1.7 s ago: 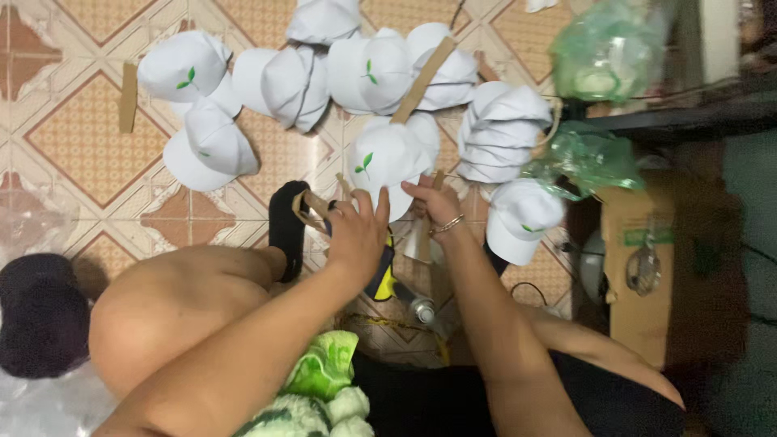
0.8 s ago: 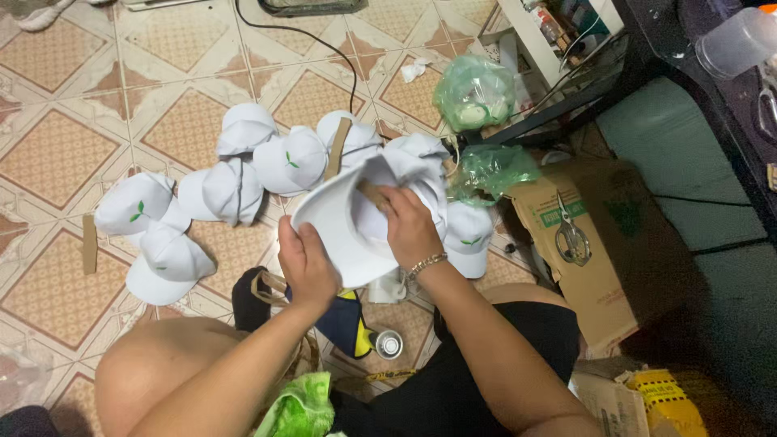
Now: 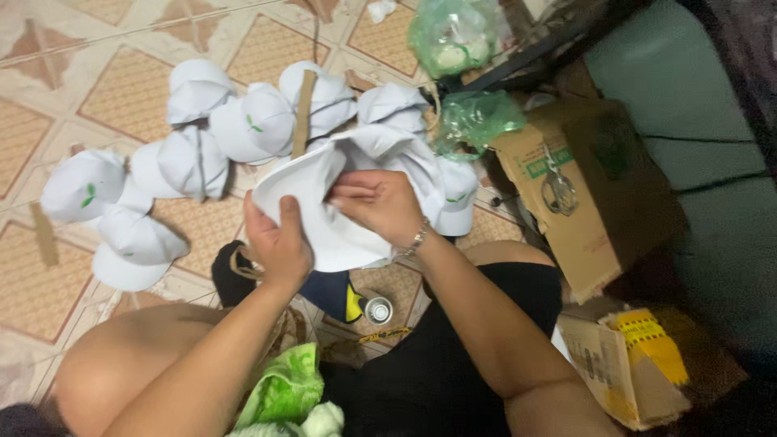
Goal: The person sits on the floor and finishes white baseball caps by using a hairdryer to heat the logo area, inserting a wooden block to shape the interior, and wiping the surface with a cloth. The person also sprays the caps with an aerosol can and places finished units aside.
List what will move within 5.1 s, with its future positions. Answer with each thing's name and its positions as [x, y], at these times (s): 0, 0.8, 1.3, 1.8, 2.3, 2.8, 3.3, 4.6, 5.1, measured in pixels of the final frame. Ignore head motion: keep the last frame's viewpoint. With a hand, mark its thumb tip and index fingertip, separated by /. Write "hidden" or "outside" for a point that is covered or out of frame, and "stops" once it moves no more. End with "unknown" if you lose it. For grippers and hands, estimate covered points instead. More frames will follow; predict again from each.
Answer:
white cap with green sprout logo: [346, 198] [352, 187] [345, 186] [369, 186] [378, 179] [378, 183] [374, 176] [333, 144] [341, 149]
short cardboard strip: [353, 204] [360, 201] [364, 198] [362, 199] [359, 200] hidden hidden [332, 172] [327, 174]
left hand: [291, 198]/[278, 182] [291, 198]/[279, 196] [281, 199]/[273, 197] [308, 188]/[300, 192] [322, 205]/[304, 203] [330, 211]/[311, 220] [327, 201]/[306, 219] [285, 185]/[278, 196] [298, 186]/[289, 176]
right hand: [337, 204]/[336, 187] [337, 217]/[338, 189] [328, 206]/[341, 199] [343, 202]/[359, 202] [338, 217]/[349, 195] [338, 221]/[343, 198] [334, 215]/[342, 196] [358, 183]/[384, 153] [367, 171]/[371, 172]

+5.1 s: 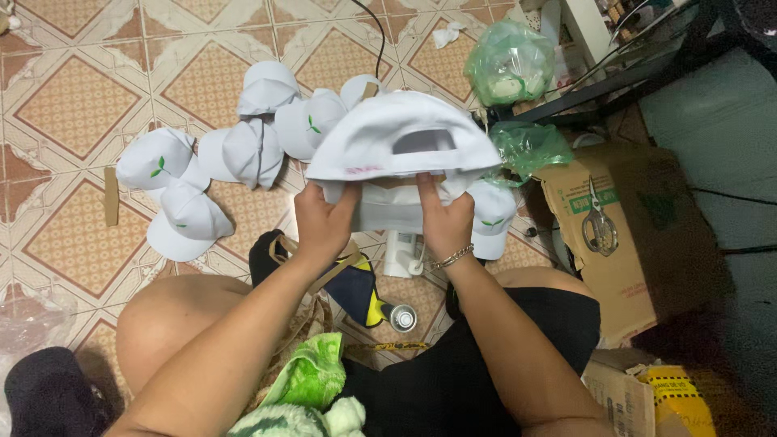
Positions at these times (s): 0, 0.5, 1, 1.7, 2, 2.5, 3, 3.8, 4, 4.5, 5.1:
white cap with green sprout logo: [401, 152] [395, 153] [383, 147] [392, 158] [388, 166] [368, 166] [370, 242] [378, 181] [363, 174] [321, 157] [310, 146]
silver aerosol can: [398, 317] [398, 317] [398, 317] [398, 317] [398, 317] [398, 317] [398, 317] [398, 317] [398, 317] [398, 317] [398, 244]
left hand: [357, 180]/[349, 170] [358, 185]/[350, 182] [353, 187]/[340, 167] [359, 188]/[276, 137] [329, 159]/[290, 122] [368, 232]/[373, 183] [286, 171]/[356, 175] [329, 222]/[361, 178] [320, 222]/[346, 172] [299, 213]/[305, 162] [286, 200]/[291, 150]
right hand: [421, 176]/[423, 178] [415, 165]/[413, 154] [381, 206]/[378, 179] [424, 184]/[428, 174] [428, 189]/[432, 175] [363, 228]/[383, 183] [444, 197]/[418, 179] [450, 162]/[425, 148] [452, 167]/[427, 160] [414, 350]/[386, 301] [422, 261]/[408, 206]

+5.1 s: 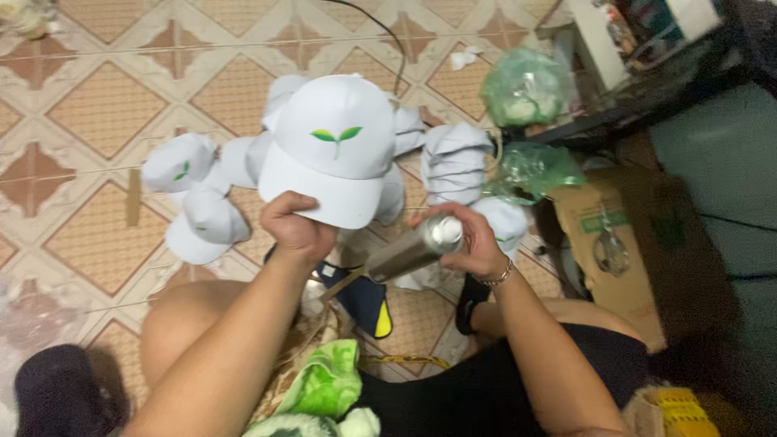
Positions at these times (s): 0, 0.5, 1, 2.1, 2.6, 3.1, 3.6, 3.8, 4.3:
white cap with green sprout logo: [330, 148] [340, 156] [347, 164] [355, 170] [363, 178] [371, 175] [372, 170] [369, 169] [364, 171]
silver aerosol can: [413, 249] [446, 266] [479, 195] [434, 217] [465, 192] [448, 184] [449, 189] [415, 196] [448, 187]
left hand: [304, 200]/[311, 151] [314, 195]/[326, 148] [317, 201]/[334, 154] [319, 205]/[346, 161] [325, 215]/[351, 172] [357, 238]/[358, 239] [363, 236]/[364, 233] [373, 238]/[369, 235] [362, 234]/[362, 234]
right hand: [435, 267]/[423, 212] [512, 203]/[486, 166] [447, 199]/[487, 167] [415, 225]/[435, 190] [444, 202]/[471, 167] [432, 197]/[454, 158] [428, 200]/[452, 166] [399, 212]/[410, 177] [434, 197]/[455, 163]

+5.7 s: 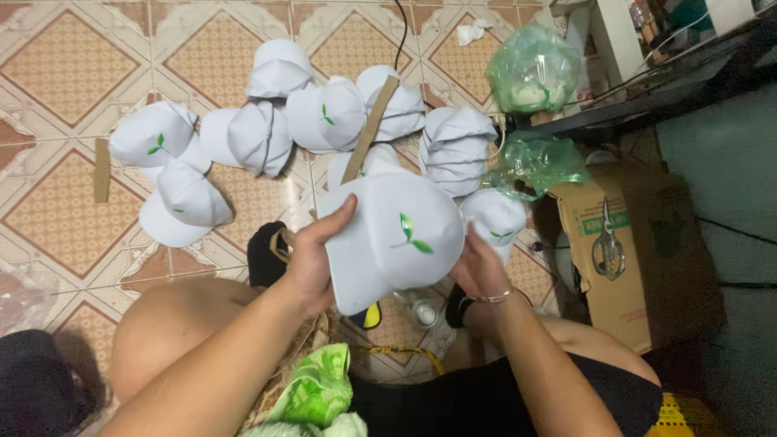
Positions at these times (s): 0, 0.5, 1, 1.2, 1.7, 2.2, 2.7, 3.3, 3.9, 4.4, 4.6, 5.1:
white cap with green sprout logo: [391, 239] [455, 136] [444, 59] [455, 73] stops
long cardboard strip: [370, 130] [370, 130] [370, 130] [370, 130] [379, 114] [394, 165] [411, 234] [373, 188] [425, 204] [407, 172] [409, 176] [417, 185]
white cap with green sprout logo: [494, 221] [494, 221] [494, 221] [494, 221] [494, 221] [494, 221] [494, 221] [494, 221] [494, 221] [497, 211] [495, 207] [514, 178]
left hand: [349, 199]/[391, 205] [349, 201]/[362, 196] [364, 216]/[368, 208] [373, 221]/[380, 210] [382, 223]/[381, 209] [407, 208]/[410, 175] [423, 228]/[416, 226] [357, 186]/[364, 192] [413, 228]/[417, 226] [402, 198]/[405, 200] [403, 203]/[404, 203] [429, 215]/[409, 216]
right hand: [461, 230]/[431, 224] [522, 130]/[499, 119] [469, 78]/[455, 75] [391, 123]/[393, 125] [374, 128]/[377, 130] [442, 214]/[435, 200] [427, 239]/[439, 234] [450, 248]/[448, 245] [456, 200]/[452, 185] [499, 231]/[493, 241] [510, 226]/[502, 233] [539, 195]/[534, 188]

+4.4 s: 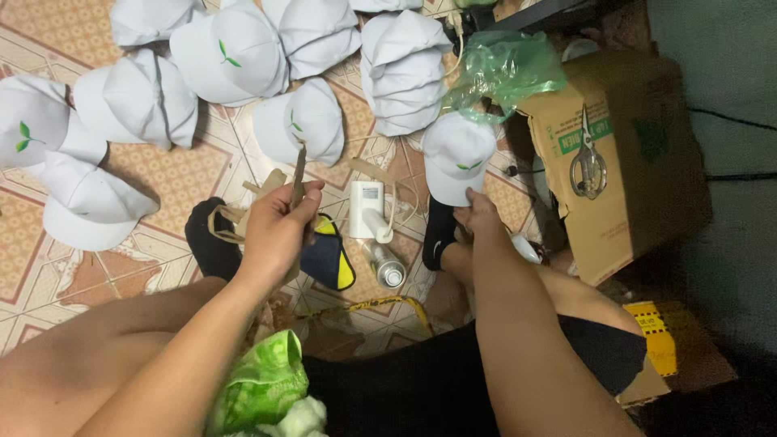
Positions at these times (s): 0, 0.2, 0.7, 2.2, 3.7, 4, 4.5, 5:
long cardboard strip: [299, 176] [306, 179] [314, 184] outside [350, 431] outside outside outside
white cap with green sprout logo: [458, 155] [455, 150] [467, 126] outside [415, 413] [429, 408] outside outside
watermelon plush toy: [279, 420] [279, 420] [279, 420] [576, 287] [422, 244] [422, 224] [399, 253] [412, 228]
left hand: [318, 192]/[327, 189] [324, 195]/[328, 190] [353, 214]/[331, 213] outside outside/[326, 415] outside outside outside
right hand: [461, 180]/[456, 189] [473, 172]/[466, 179] [497, 145]/[492, 134] [542, 379]/[530, 332] [520, 375]/[529, 344] [466, 434]/[485, 373] outside/[496, 432] outside/[378, 410]

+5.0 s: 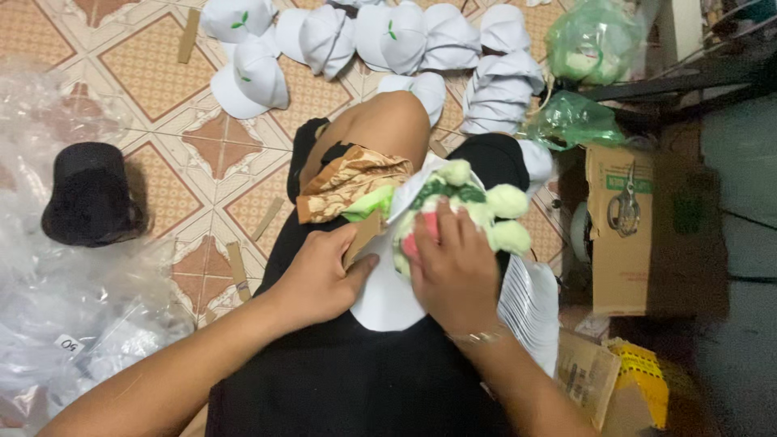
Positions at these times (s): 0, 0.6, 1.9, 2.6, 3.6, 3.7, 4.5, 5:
long cardboard strip: [363, 237] outside [374, 200] [355, 183] [349, 220] [348, 219] [405, 271] [459, 325]
white cap with green sprout logo: [401, 255] [177, 296] [364, 230] [375, 213] [388, 226] [387, 223] [405, 217] [420, 227]
watermelon plush toy: [452, 221] [282, 280] [435, 188] [453, 185] [442, 216] [440, 217] [459, 223] hidden
green and brown patterned cloths: [352, 188] [373, 200] [445, 235] [465, 235] [425, 246] [424, 247] [451, 271] hidden
left hand: [375, 263]/[374, 250] [137, 252]/[144, 217] [347, 216]/[359, 193] [359, 209]/[355, 196] [355, 251]/[362, 211] [351, 250]/[358, 209] [385, 305]/[407, 227] [428, 296]/[450, 239]
right hand: [409, 254]/[419, 218] [377, 216]/[382, 189] [363, 214]/[363, 201] [371, 238]/[369, 229] [378, 242]/[382, 244] [373, 237]/[376, 238] [382, 272]/[373, 251] [437, 311]/[437, 283]

